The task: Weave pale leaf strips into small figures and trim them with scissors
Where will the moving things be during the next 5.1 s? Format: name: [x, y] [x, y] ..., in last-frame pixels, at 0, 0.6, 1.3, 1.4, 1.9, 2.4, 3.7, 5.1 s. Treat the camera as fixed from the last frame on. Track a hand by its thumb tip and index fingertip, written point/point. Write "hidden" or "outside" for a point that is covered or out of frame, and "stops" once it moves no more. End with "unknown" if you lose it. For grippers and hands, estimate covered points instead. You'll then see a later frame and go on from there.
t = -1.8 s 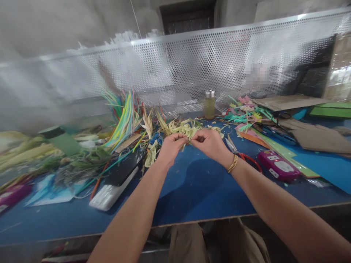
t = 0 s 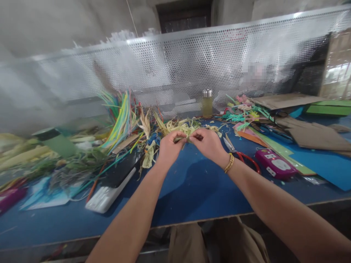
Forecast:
left hand: [187, 140]/[186, 138] [189, 143]/[183, 134] [188, 139]/[189, 139] [189, 141]/[189, 140] [186, 138]/[185, 140] [184, 134]/[183, 136] [189, 142]/[191, 139] [185, 133]/[185, 137]
right hand: [191, 140]/[191, 142] [191, 140]/[190, 141] [193, 141]/[191, 140] [193, 141]/[191, 141] [192, 141]/[193, 140] [193, 136]/[188, 137] [192, 130]/[193, 136] [190, 139]/[190, 140]

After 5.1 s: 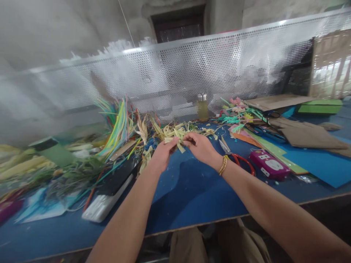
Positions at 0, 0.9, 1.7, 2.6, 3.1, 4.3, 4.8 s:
pale woven leaf-strip figure: [179, 140] [182, 139] [187, 146] [187, 151] [185, 146] [183, 142] [181, 142]
left hand: [179, 138]/[180, 141] [183, 144]/[181, 149] [191, 149]/[190, 154] [190, 149]/[190, 151] [188, 143]/[192, 150] [187, 146]/[184, 145] [186, 146]/[180, 139]
right hand: [185, 143]/[185, 145] [184, 141]/[183, 135] [184, 138]/[187, 142] [188, 137]/[192, 143] [192, 130]/[194, 133] [190, 143]/[193, 149] [186, 146]/[188, 144]

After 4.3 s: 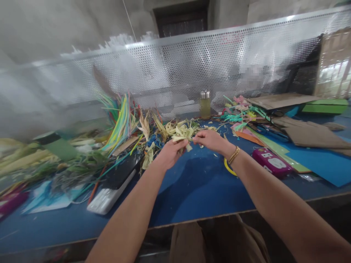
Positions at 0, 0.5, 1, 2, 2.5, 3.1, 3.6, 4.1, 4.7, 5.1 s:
pale woven leaf-strip figure: [186, 138] [184, 138] [189, 145] [188, 146] [191, 145] [185, 142] [182, 145] [187, 145] [190, 147] [192, 147]
left hand: [190, 142]/[187, 142] [190, 143]/[183, 135] [186, 140]/[188, 143] [194, 143]/[192, 144] [194, 143]/[192, 145] [193, 144]/[188, 142] [191, 145]/[186, 144] [192, 142]/[191, 146] [194, 146]/[193, 149] [195, 147]/[194, 148]
right hand: [193, 139]/[196, 145] [189, 143]/[192, 141] [194, 143]/[192, 145] [188, 138]/[192, 142] [192, 132]/[197, 137] [190, 142]/[193, 143] [193, 142]/[195, 144] [189, 140]/[194, 143] [191, 136]/[195, 139] unknown

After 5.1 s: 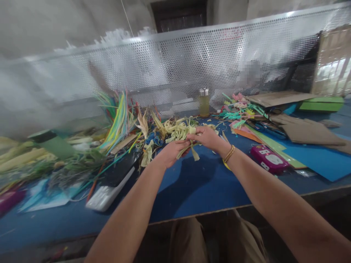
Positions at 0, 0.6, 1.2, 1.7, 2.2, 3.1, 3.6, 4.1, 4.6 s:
pale woven leaf-strip figure: [191, 144] [192, 146] [189, 135] [189, 139] [191, 147] [188, 140] [188, 138] [189, 145] [191, 147]
left hand: [194, 144]/[193, 145] [193, 146]/[193, 147] [175, 132]/[179, 133] [189, 138]/[189, 139] [196, 144]/[194, 148] [189, 144]/[188, 138] [189, 137]/[187, 139] [193, 143]/[190, 147] [195, 145]/[190, 151]

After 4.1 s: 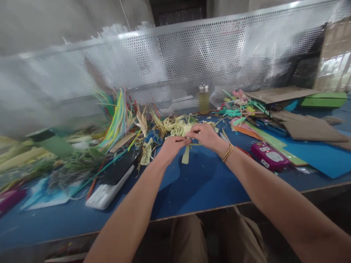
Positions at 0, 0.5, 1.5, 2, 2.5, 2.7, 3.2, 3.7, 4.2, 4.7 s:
pale woven leaf-strip figure: [188, 143] [190, 145] [189, 144] [189, 143] [189, 142] [189, 143] [190, 146] [192, 135] [188, 134] [182, 130]
left hand: [192, 141]/[189, 145] [194, 143]/[189, 149] [193, 143]/[187, 148] [194, 144]/[191, 148] [194, 145]/[192, 146] [194, 145]/[192, 146] [194, 147]/[194, 149] [189, 143]/[189, 137] [190, 139]/[187, 135] [185, 132]/[182, 133]
right hand: [185, 134]/[193, 140] [185, 132]/[195, 138] [187, 135]/[188, 136] [188, 136]/[191, 138] [186, 141]/[194, 141] [186, 137]/[200, 139] [186, 136]/[196, 139] [190, 126]/[193, 128] [189, 125]/[192, 130] [187, 131]/[189, 133]

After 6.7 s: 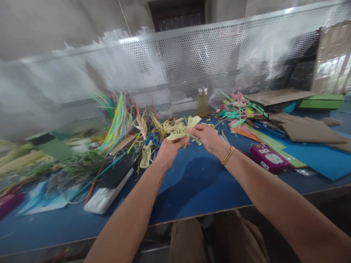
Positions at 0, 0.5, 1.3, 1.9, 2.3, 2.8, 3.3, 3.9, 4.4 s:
pale woven leaf-strip figure: [186, 133] [183, 130] [186, 135] [186, 139] [186, 140] [186, 137] [179, 135] stops
left hand: [191, 140]/[188, 137] [186, 135]/[187, 134] [188, 137]/[189, 136] [187, 135]/[187, 140] [189, 140]/[188, 144] [188, 137]/[188, 140] [184, 135]/[181, 136] [182, 134]/[181, 136] [183, 135]/[183, 139]

